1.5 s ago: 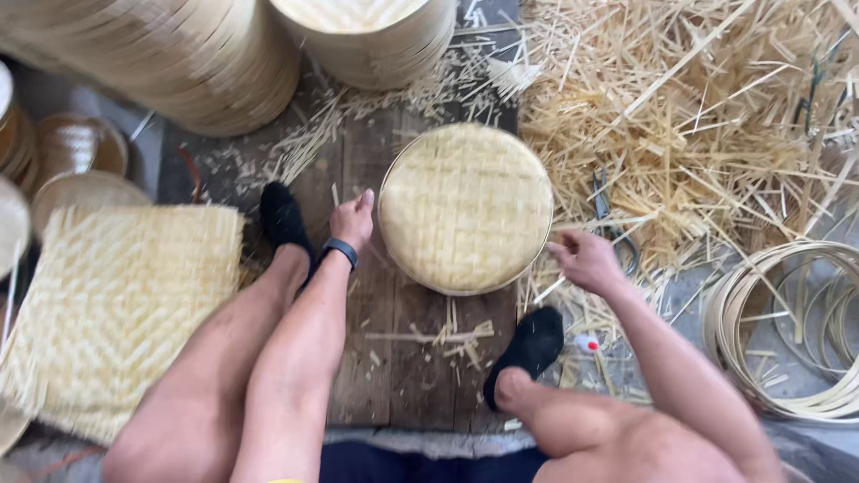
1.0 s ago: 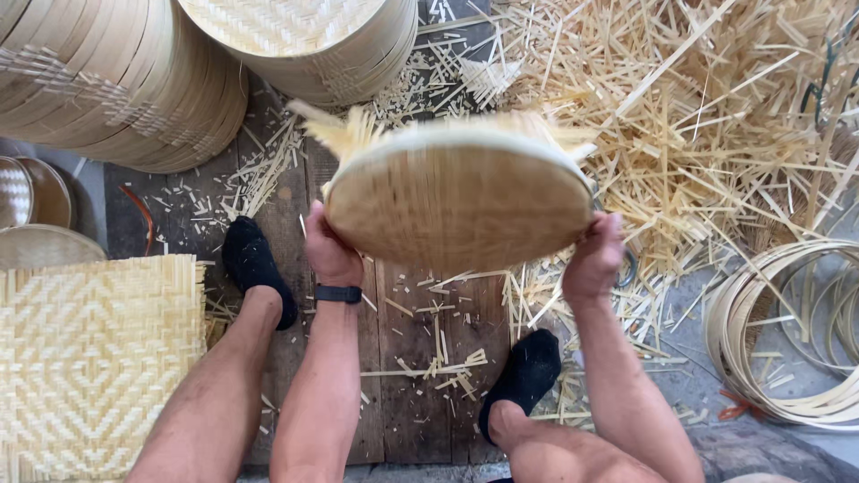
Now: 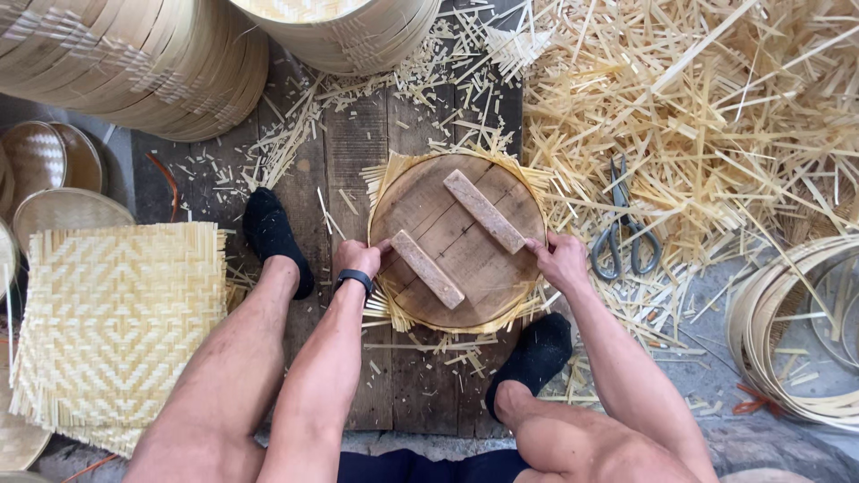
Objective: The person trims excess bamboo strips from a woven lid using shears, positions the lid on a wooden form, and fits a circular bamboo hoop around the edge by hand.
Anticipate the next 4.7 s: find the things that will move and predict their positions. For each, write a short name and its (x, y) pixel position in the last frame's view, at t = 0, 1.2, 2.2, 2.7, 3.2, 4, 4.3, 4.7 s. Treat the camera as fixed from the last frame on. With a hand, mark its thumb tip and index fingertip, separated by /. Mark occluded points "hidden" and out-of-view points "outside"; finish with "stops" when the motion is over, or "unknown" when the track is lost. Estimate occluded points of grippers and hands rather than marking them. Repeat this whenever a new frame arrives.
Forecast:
round woven bamboo lid: (458, 241) (448, 235) (450, 255) (453, 256) (453, 256) (444, 258) stops
round wooden form with two cleats: (458, 241) (447, 235) (449, 254) (452, 256) (452, 255) (443, 258) stops
dark metal shears: (623, 224) (607, 306) (582, 249) (587, 242) (586, 230) (557, 217) (562, 219) (569, 224)
left hand: (389, 243)/(370, 254) (492, 278)/(486, 225) (465, 307)/(488, 260) (455, 316)/(486, 278) (443, 318)/(483, 288) (489, 219)/(403, 220) (498, 232)/(413, 212) (503, 252)/(427, 206)
right hand: (527, 244)/(544, 252) (583, 315)/(611, 308) (573, 251)/(602, 252) (575, 242)/(602, 239) (579, 237)/(602, 226) (568, 220)/(581, 223) (560, 226)/(585, 221) (569, 226)/(586, 219)

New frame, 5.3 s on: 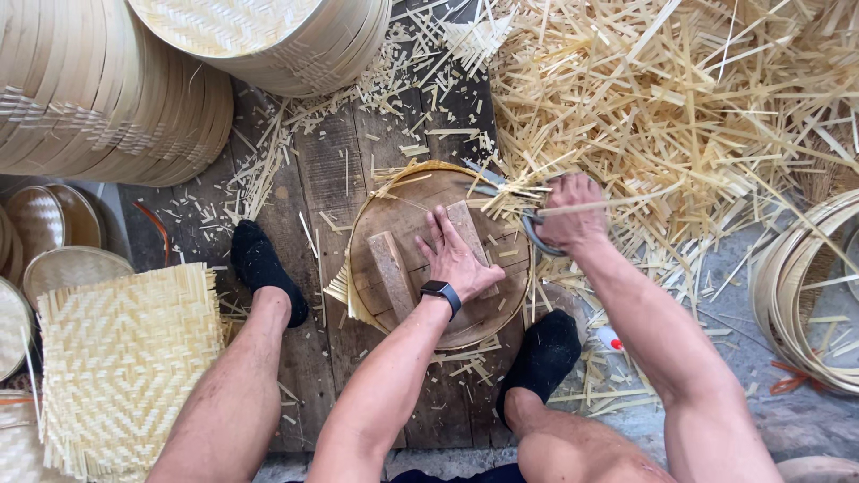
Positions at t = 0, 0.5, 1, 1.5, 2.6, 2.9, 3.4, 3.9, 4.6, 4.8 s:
dark metal shears: (523, 199) (523, 192) (529, 195) (527, 194) (565, 194) (515, 193) (528, 199) (515, 189) (529, 191) (581, 170)
left hand: (500, 273)/(435, 208) (493, 289)/(452, 209) (480, 283)/(472, 220) (471, 295)/(487, 236) (474, 294)/(471, 255) (461, 196)/(399, 240) (490, 225)/(413, 226) (498, 247)/(425, 220) (498, 287)/(450, 221) (497, 288)/(453, 225)
right hand: (553, 206)/(570, 196) (554, 198)/(563, 191) (561, 196)/(563, 190) (549, 188)/(564, 186) (586, 199)/(599, 204) (544, 203)/(556, 179) (558, 200)/(566, 196) (533, 197)/(558, 188) (547, 196)/(570, 196) (578, 191)/(608, 194)

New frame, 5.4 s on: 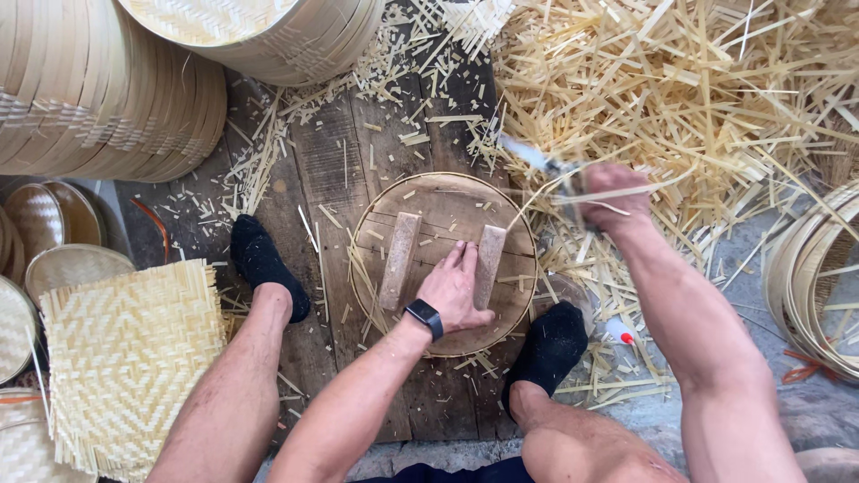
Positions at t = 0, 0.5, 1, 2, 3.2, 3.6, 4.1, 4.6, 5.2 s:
round woven bamboo lid: (443, 264) (434, 265) (431, 271) (447, 266) (440, 238) (438, 233) (476, 243) (329, 181) (428, 228)
round wooden form with two cleats: (443, 264) (433, 265) (430, 271) (448, 265) (440, 237) (438, 229) (488, 244) (534, 291) hidden
dark metal shears: (561, 174) (608, 177) stops
left hand: (491, 311)/(467, 243) (487, 185)/(477, 178) (459, 174)/(445, 181) (367, 285)/(363, 288) (371, 286)/(370, 292) (369, 269)/(366, 283) (411, 302)/(399, 251) (212, 177)/(243, 192) (331, 165)/(335, 172)
right hand: (573, 185)/(600, 193) (522, 244)/(526, 245) (517, 254)/(527, 255) (530, 284)/(535, 287) (533, 234)/(537, 230) (488, 236)/(501, 219) (488, 256)/(488, 227) (578, 268)/(542, 248) (535, 292)/(532, 293)

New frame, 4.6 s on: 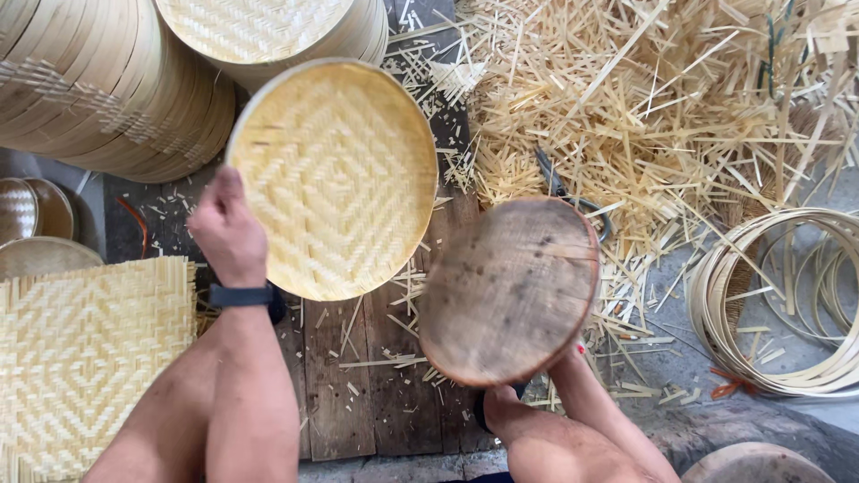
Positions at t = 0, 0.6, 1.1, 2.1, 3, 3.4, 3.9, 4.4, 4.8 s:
round woven bamboo lid: (333, 178) (414, 238) (421, 232) outside outside (264, 14) stops
round wooden form with two cleats: (509, 291) hidden hidden (433, 245) stops
square woven bamboo mat: (91, 365) (91, 365) (91, 365) (91, 365) (91, 365) (91, 365) (82, 405) (6, 464) (50, 368)
left hand: (231, 174)/(252, 195) (328, 183)/(330, 192) (500, 298)/(504, 265) (289, 53)/(301, 49) (266, 67)/(287, 46) (218, 215)/(209, 179) (199, 409)/(175, 405) (74, 480)/(75, 468) outside/(27, 481)
right hand: (546, 271)/(515, 256) (510, 301)/(508, 303) (505, 308)/(510, 311) (504, 309)/(509, 317) (506, 305)/(511, 309) (512, 309)/(517, 315) (524, 312)/(532, 323) (518, 303)/(527, 310) (520, 296)/(526, 300)

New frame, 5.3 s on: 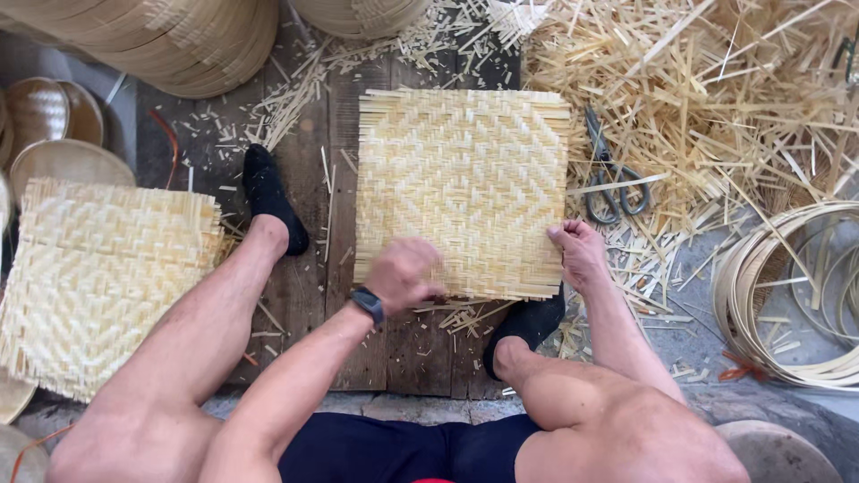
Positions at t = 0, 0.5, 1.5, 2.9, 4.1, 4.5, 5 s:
square woven bamboo mat: (462, 195) (463, 190) (463, 178) (441, 181) (441, 192) (443, 193) (457, 194)
thin bamboo hoop: hidden hidden hidden outside outside (853, 339) outside
left hand: (431, 275)/(427, 245) (372, 204)/(364, 204) (382, 196)/(369, 188) (364, 184)/(349, 181) (370, 186)/(345, 177) (371, 187)/(346, 177) (376, 186)/(338, 149)
right hand: (551, 227)/(554, 225) (505, 226)/(527, 194) (460, 232)/(470, 187) (760, 327)/(762, 324) (843, 367)/(833, 365) (731, 367)/(734, 369) outside

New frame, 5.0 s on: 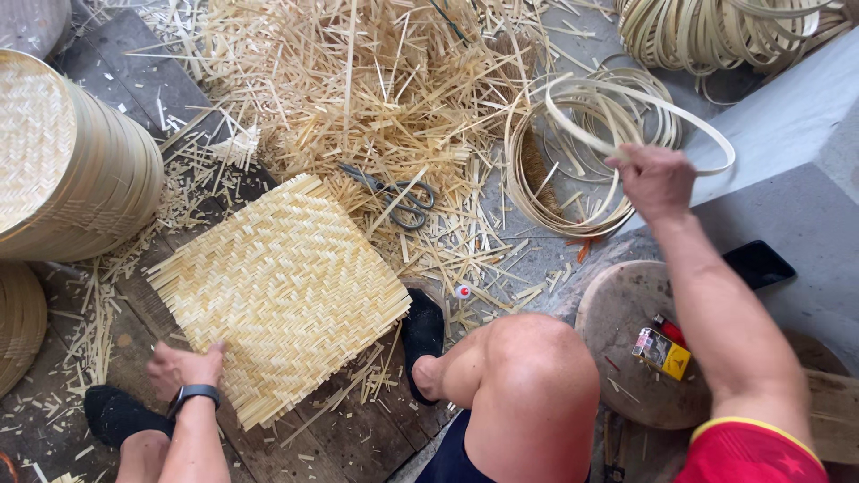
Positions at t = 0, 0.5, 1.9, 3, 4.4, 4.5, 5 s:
square woven bamboo mat: (279, 297) (279, 297) (279, 297) (279, 297) (279, 297) (279, 297) (273, 276)
thin bamboo hoop: (639, 127) (367, 232) (284, 262) (279, 281) (286, 282) (285, 281) (278, 278)
left hand: (221, 339)/(160, 340) (202, 189)/(249, 195) (118, 298)/(149, 316) (211, 350)/(201, 348) (222, 349)/(217, 350) (221, 348)/(215, 349) (229, 239)/(214, 229)
right hand: (606, 160)/(616, 157) (408, 86)/(413, 124) (376, 156)/(368, 182) (351, 234)/(352, 224) (356, 236)/(358, 227) (354, 235)/(356, 227) (315, 375)/(284, 330)

